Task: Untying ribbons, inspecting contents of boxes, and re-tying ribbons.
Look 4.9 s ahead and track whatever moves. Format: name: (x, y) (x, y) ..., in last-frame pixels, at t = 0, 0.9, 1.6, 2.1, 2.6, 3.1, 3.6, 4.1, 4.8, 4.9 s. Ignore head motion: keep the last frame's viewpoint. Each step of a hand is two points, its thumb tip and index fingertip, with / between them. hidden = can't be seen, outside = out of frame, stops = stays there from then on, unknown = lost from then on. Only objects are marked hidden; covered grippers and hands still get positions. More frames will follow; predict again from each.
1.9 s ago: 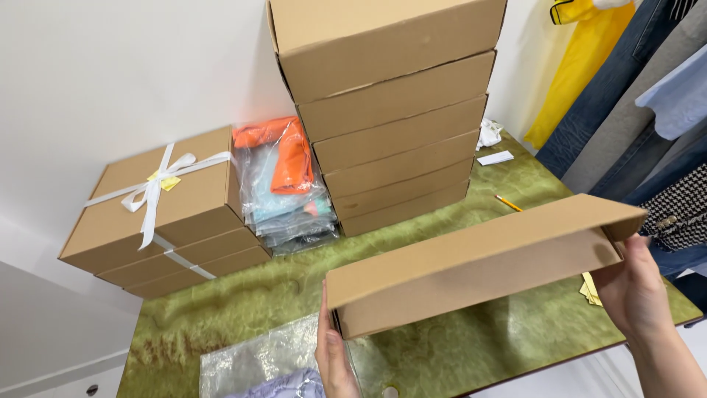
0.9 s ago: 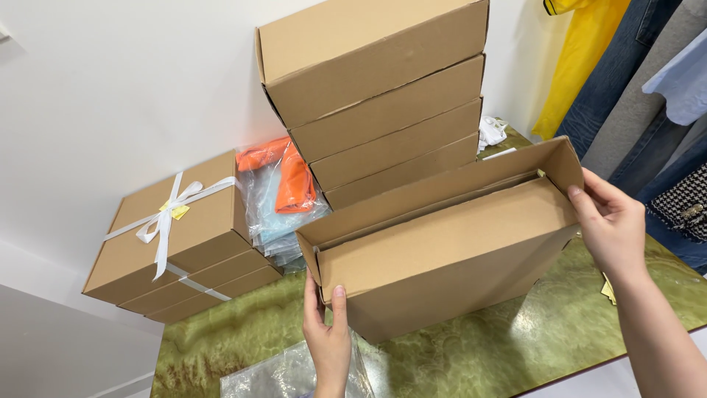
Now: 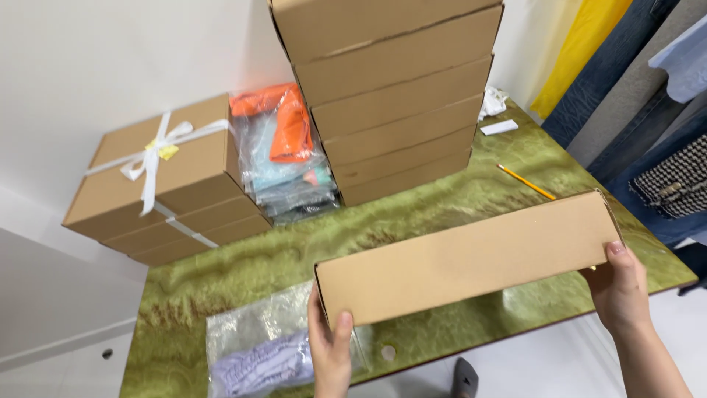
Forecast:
plain brown cardboard box: (464, 260) (437, 187) outside outside hidden hidden hidden hidden hidden hidden
clear plastic bag with lavender garment: (274, 345) (274, 345) (274, 345) (274, 345) (274, 345) (274, 345) (294, 305) (265, 283) (270, 313) (268, 315)
left hand: (345, 315)/(318, 284) (344, 313)/(325, 278) outside outside/(275, 3) (286, 203)/(287, 199) outside (281, 324)/(267, 317) (305, 292)/(312, 301) (199, 361)/(199, 347) (271, 350)/(269, 332)
right hand: (612, 245)/(595, 229) (584, 239)/(570, 221) outside outside (425, 134)/(427, 125) (337, 272)/(336, 267) (364, 285)/(370, 284) (325, 321)/(318, 316) (374, 344)/(389, 346) (369, 352)/(386, 355)

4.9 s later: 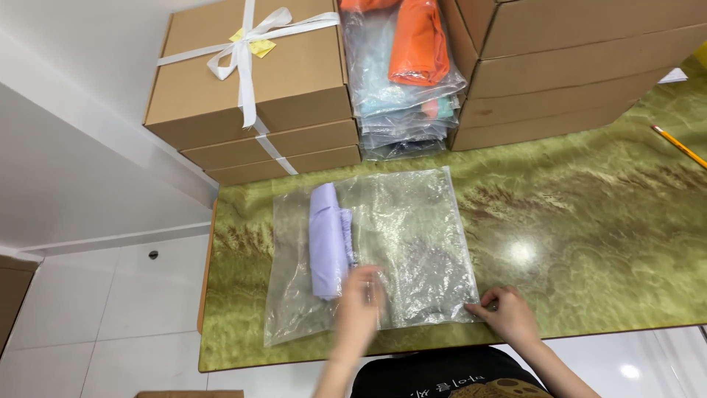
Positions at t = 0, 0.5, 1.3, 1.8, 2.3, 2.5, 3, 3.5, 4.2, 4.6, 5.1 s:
clear plastic bag with lavender garment: (367, 252) (366, 254) (304, 265) (310, 266) (358, 255) (378, 261) (385, 227) (435, 187) (408, 4) (398, 33) (404, 34)
left hand: (379, 292)/(377, 273) (464, 290)/(459, 282) (245, 322)/(245, 328) (267, 320)/(248, 321) (333, 281)/(325, 290) (347, 279)/(351, 273) (415, 244)/(404, 244) (383, 208)/(383, 190) outside/(345, 12) (373, 32)/(348, 4) (302, 150)/(301, 142)
right hand: (467, 306)/(484, 310) (471, 287)/(467, 270) (378, 276)/(382, 269) (312, 284)/(344, 274) (396, 289)/(411, 267) (421, 295)/(433, 276) (421, 240)/(406, 224) (444, 134)/(427, 147) outside (392, 40)/(402, 24) (346, 90)/(347, 99)

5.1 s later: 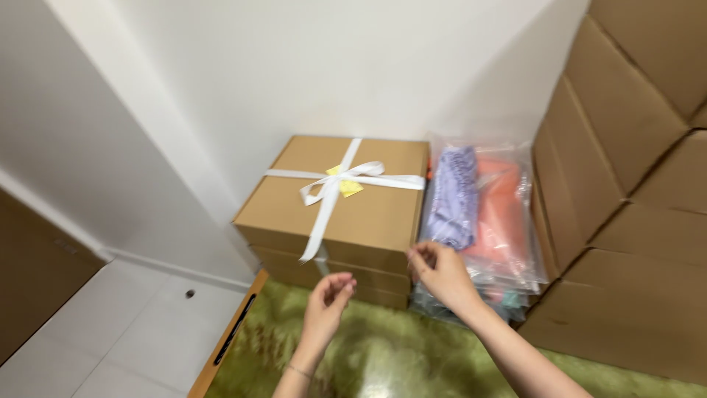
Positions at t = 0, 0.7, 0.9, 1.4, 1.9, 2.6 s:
cardboard box with white ribbon and yellow note: (337, 193) (337, 193) (337, 193) (339, 194) (334, 198) (324, 397)
left hand: (351, 286)/(353, 277) (295, 382)/(300, 370) (298, 375)/(302, 362) (273, 345)/(279, 332) (242, 371)/(249, 357) outside
right hand: (410, 251)/(409, 256) (398, 213)/(383, 245) (393, 224)/(392, 244) (415, 222)/(398, 255) (389, 236)/(398, 247) outside

